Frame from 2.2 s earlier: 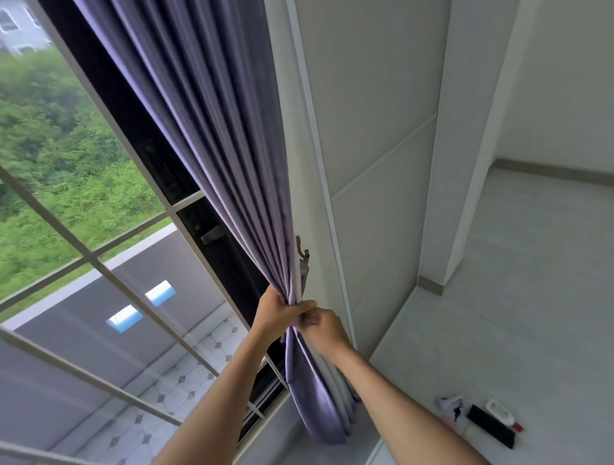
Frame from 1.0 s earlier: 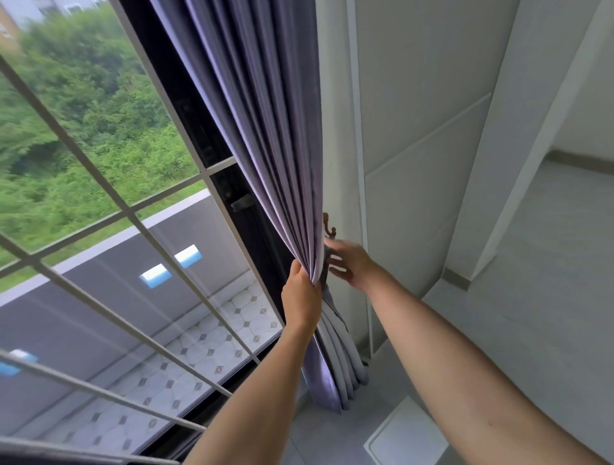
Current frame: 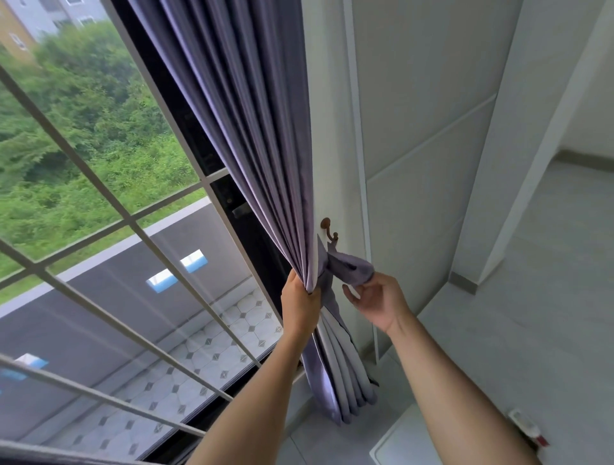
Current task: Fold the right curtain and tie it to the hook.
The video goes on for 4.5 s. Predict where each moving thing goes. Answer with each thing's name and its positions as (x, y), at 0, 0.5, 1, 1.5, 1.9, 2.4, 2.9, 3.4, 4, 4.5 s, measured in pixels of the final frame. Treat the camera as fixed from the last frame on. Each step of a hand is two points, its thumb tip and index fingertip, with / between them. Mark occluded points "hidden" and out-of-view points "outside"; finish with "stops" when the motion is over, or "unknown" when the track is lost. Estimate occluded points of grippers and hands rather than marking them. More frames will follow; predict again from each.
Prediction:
purple pleated curtain: (280, 197) (275, 197) (279, 198) (280, 207) (285, 206) (284, 204) (279, 199) (289, 200) (296, 197) (279, 205)
purple fabric tieback strap: (347, 268) (369, 298) (345, 322) (321, 346) (319, 311) (315, 314) (310, 310) (318, 307) (323, 296) (319, 290)
left hand: (313, 282)/(315, 270) (312, 281)/(312, 273) (322, 291)/(311, 286) (318, 323)/(311, 328) (308, 317)/(306, 319) (306, 315)/(302, 324) (290, 311)/(293, 308) (309, 309)/(308, 298) (338, 304)/(330, 290) (320, 301)/(309, 274)
right hand: (361, 286)/(355, 270) (369, 308)/(360, 279) unknown

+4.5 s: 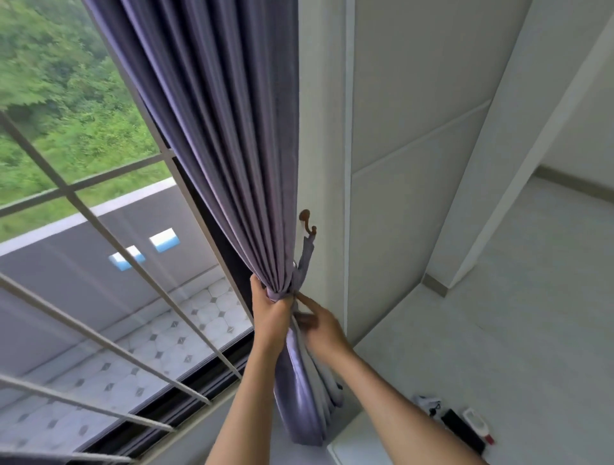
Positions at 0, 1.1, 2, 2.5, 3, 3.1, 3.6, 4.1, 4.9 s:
purple pleated curtain: (254, 192) (257, 186) (270, 174) (271, 179) (274, 177) (267, 178) (259, 185) (261, 186) (272, 172)
purple fabric tieback strap: (288, 290) (282, 283) (291, 267) (294, 266) (294, 266) (286, 261) (277, 270) (288, 281) (288, 281)
left hand: (288, 300)/(280, 270) (283, 294)/(264, 282) (295, 286)/(280, 281) (294, 283)/(281, 277) (297, 281)/(283, 278) (296, 282)/(280, 281) (295, 292)/(274, 280) (295, 300)/(290, 307) (277, 261)/(276, 263)
right hand: (294, 317)/(288, 295) (308, 258)/(301, 270) (309, 232)/(306, 245) (310, 233)/(318, 226) (308, 242)/(306, 237) (315, 248)/(312, 242) (281, 311)/(283, 304) (301, 316)/(299, 312) (306, 245)/(306, 247)

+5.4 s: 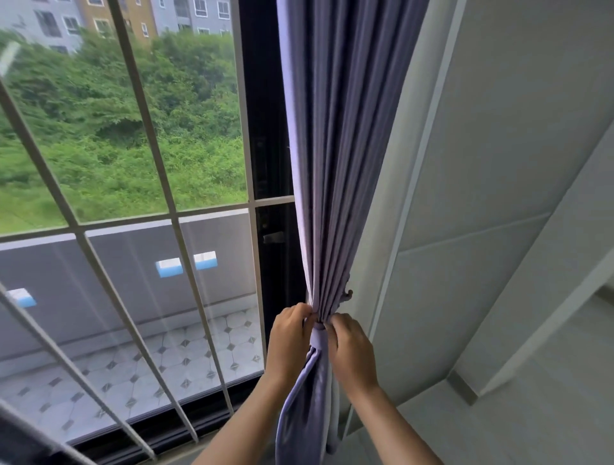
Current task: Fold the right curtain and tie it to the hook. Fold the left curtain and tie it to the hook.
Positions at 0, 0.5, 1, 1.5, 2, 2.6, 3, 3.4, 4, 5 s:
purple pleated curtain: (331, 230) (331, 234) (336, 244) (338, 241) (338, 242) (347, 380) stops
left hand: (312, 314)/(312, 318) (291, 369)/(288, 335) (312, 369)/(307, 381) (307, 373)/(306, 382) (298, 388)/(293, 387) outside unknown
right hand: (324, 318)/(326, 325) (322, 362)/(326, 363) (326, 404)/(327, 398) (343, 387)/(338, 387) (327, 404)/(338, 407) outside outside unknown

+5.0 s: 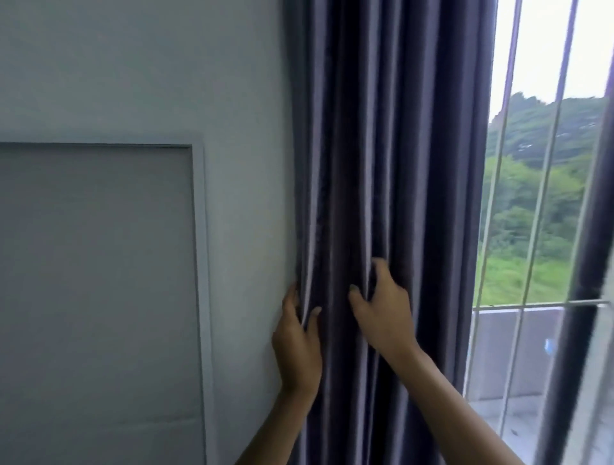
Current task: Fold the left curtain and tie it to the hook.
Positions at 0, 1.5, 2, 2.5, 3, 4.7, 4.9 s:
purple pleated curtain: (384, 268) (369, 306) (365, 319) (361, 345) (367, 337) (368, 348) (379, 341)
left hand: (317, 308)/(295, 279) (311, 423)/(328, 380) (322, 392)/(324, 386) (313, 394)/(316, 393) (317, 400)/(323, 391) (328, 409)/(326, 389) (329, 411)/(325, 390)
right hand: (354, 285)/(355, 262) outside/(318, 437) outside/(306, 446) (369, 272)/(383, 231) (356, 385)/(351, 369) (395, 295)/(388, 259) (422, 185)/(428, 154)

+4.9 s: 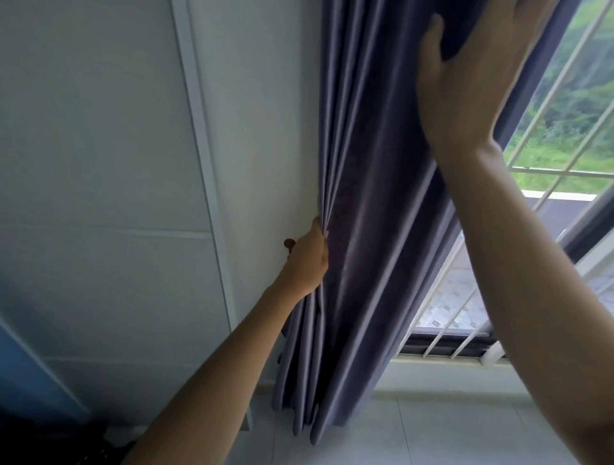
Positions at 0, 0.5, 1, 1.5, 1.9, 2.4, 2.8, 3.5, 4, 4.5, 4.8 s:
left hand: (322, 236)/(322, 222) (320, 236)/(323, 223) (320, 244)/(324, 220) (322, 249)/(331, 215) (333, 249)/(342, 232) (332, 241)/(333, 259) (335, 241)/(336, 259) (329, 243)/(329, 254) (337, 243)/(342, 252) (352, 246)/(350, 245) (345, 252)/(339, 250)
right hand: outside (388, 149)/(426, 98) (347, 266)/(348, 235) (326, 310)/(325, 288) (322, 306)/(322, 285) (331, 322)/(330, 302) outside (394, 224)/(396, 211) (342, 301)/(349, 271) (325, 301)/(327, 291) (325, 306)/(324, 299)

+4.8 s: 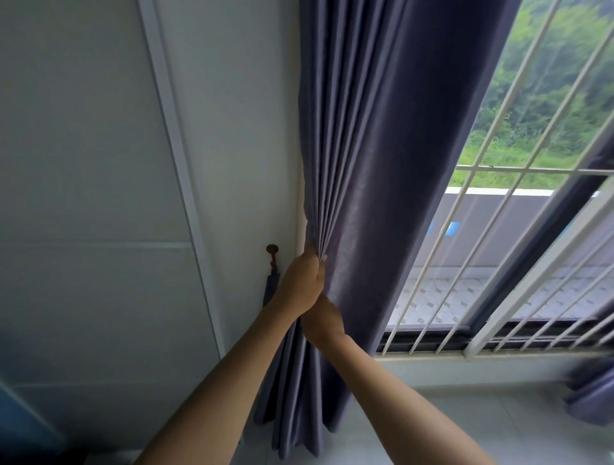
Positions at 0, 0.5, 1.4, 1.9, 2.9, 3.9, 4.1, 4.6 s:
purple pleated curtain: (365, 206) (361, 204) (335, 207) (333, 202) (338, 206) (339, 226) stops
left hand: (325, 253)/(320, 252) (316, 255)/(316, 249) (324, 249)/(326, 234) (348, 258)/(334, 261) (333, 269)/(337, 273) (336, 274)/(335, 291) (336, 274)/(332, 293) (330, 269)/(330, 277)
right hand: (309, 309)/(308, 302) (449, 75)/(523, 14) (332, 300)/(324, 277) (317, 303)/(314, 315) (322, 318)/(323, 300) (344, 359)/(336, 354) (345, 360)/(337, 361) (320, 317)/(330, 329)

